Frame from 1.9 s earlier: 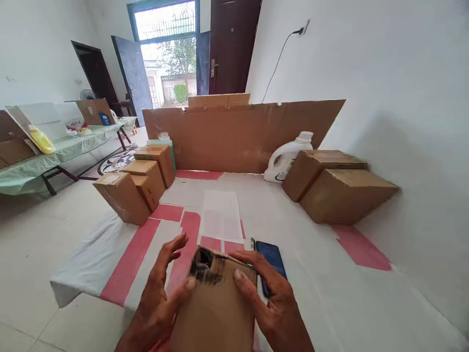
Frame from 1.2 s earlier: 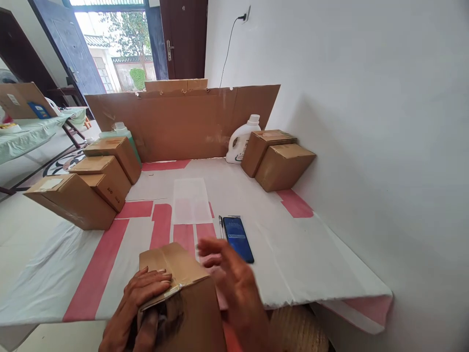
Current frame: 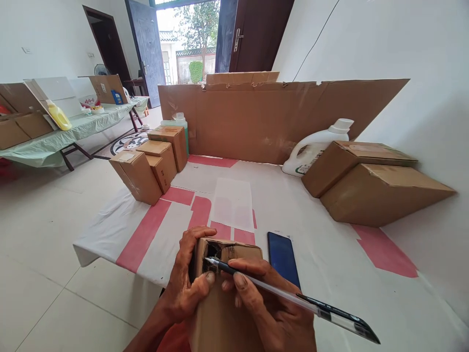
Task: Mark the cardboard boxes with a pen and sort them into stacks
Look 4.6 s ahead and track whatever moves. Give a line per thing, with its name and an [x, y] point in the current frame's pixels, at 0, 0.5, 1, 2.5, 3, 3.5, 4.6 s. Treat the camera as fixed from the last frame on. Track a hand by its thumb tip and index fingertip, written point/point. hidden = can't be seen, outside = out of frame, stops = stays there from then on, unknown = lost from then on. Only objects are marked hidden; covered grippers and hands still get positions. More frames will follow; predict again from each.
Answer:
wide cardboard box with a torn, inked corner: [224, 298] [225, 298] [228, 295] [224, 302] [193, 287] [216, 292] [206, 252]
black and clear pen: [289, 296] [302, 297] [300, 203] hidden hidden [249, 243] [249, 243]
dark smartphone: [283, 259] [283, 259] [283, 259] hidden hidden [291, 287] [284, 262]
left hand: [214, 270]/[212, 233] [213, 268]/[213, 232] [206, 267]/[204, 231] [206, 267]/[206, 233] [197, 269]/[200, 235] [194, 257]/[196, 230] unknown
right hand: [236, 269]/[229, 265] [247, 272]/[238, 276] [265, 205]/[257, 210] unknown

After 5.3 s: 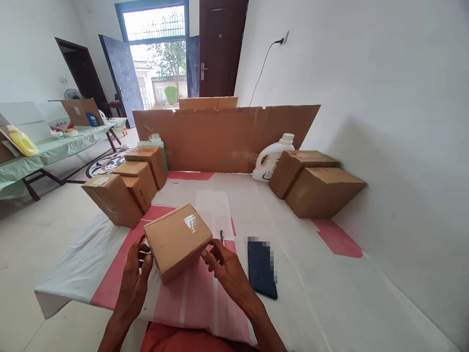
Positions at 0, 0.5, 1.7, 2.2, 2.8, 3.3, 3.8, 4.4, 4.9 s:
wide cardboard box with a torn, inked corner: [178, 242] [215, 211] [334, 213] stops
long narrow cardboard box with a white label: [114, 200] [114, 200] [114, 200] [114, 200] [169, 217] [203, 232] [210, 243] [197, 223] [212, 285]
left hand: [144, 254]/[144, 237] [200, 243]/[197, 227] [329, 234]/[295, 213] [78, 193]/[67, 194] [151, 245]/[154, 235] [197, 275]/[192, 248] [213, 286]/[204, 246] [200, 237]/[191, 203] [201, 247]/[196, 223]
right hand: [202, 253]/[199, 248] [229, 236]/[234, 224] unknown

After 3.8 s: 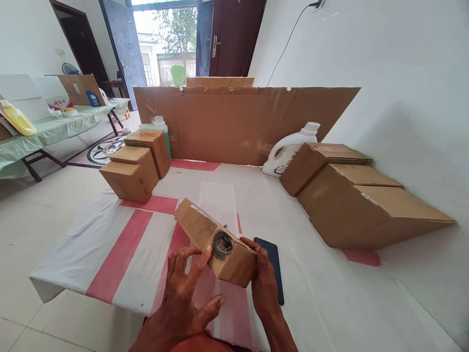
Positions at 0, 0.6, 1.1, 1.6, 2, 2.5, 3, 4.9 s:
long narrow cardboard box with a white label: [216, 244] [203, 220] [219, 297] [212, 296] [188, 307] [187, 318] [178, 323] hidden
black and clear pen: [229, 253] [229, 253] [229, 253] [229, 253] [229, 253] [226, 244] [252, 270] [229, 263]
left hand: [217, 292]/[210, 249] [204, 235]/[196, 197] [206, 250]/[201, 221] [194, 260]/[197, 240] [174, 252]/[176, 237] [189, 270]/[186, 234] [189, 273]/[185, 235] unknown
right hand: [261, 247]/[240, 241] [228, 209]/[218, 203] [232, 250]/[216, 237] [203, 258]/[210, 230] [179, 257]/[185, 233] [228, 255]/[232, 262] [218, 256]/[214, 254] [255, 274]/[274, 274]

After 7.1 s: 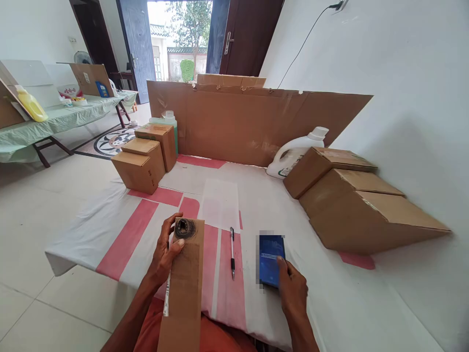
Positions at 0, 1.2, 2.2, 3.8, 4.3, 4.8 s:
long narrow cardboard box with a white label: [183, 284] [190, 307] [343, 242] hidden hidden [398, 253]
flat cardboard box with printed text: [134, 172] [134, 172] [134, 172] [134, 172] [134, 172] [161, 192]
right hand: [279, 255]/[277, 270] [213, 275]/[207, 244] [273, 265]/[292, 265] unknown

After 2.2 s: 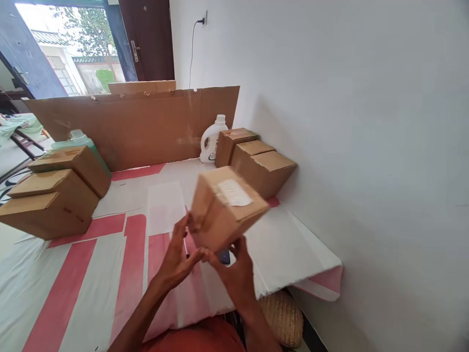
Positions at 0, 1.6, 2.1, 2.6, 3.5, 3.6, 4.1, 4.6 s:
long narrow cardboard box with a white label: [226, 208] hidden hidden [264, 197] stops
flat cardboard box with printed text: [44, 215] [44, 215] [44, 215] [88, 229] [134, 242] [141, 257] [145, 279] [138, 326]
left hand: [203, 248]/[190, 215] [74, 220]/[4, 232] [30, 221]/[19, 223] [71, 251]/[76, 245] [106, 280]/[97, 251] [110, 270]/[100, 246] [124, 270]/[115, 252] [117, 292]/[108, 273]

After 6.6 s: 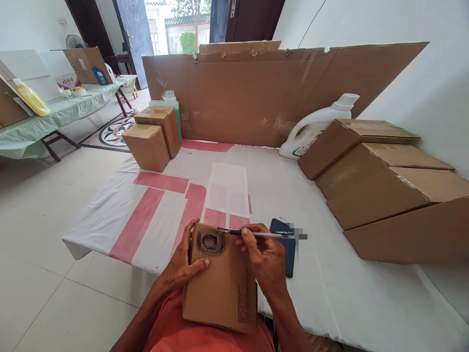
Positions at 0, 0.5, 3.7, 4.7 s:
flat cardboard box with printed text: [221, 281] [219, 276] [232, 273] [228, 271]
black and clear pen: [262, 234] [253, 213] [252, 219] [252, 219]
dark smartphone: [284, 248] [284, 248] [235, 283] [285, 262]
left hand: [211, 258]/[198, 220] [204, 250]/[190, 220] [214, 265]/[210, 243] [210, 257]/[204, 239]
right hand: [241, 229]/[237, 236] [251, 226]/[251, 227] [248, 265]/[214, 274] [303, 252]/[267, 252]

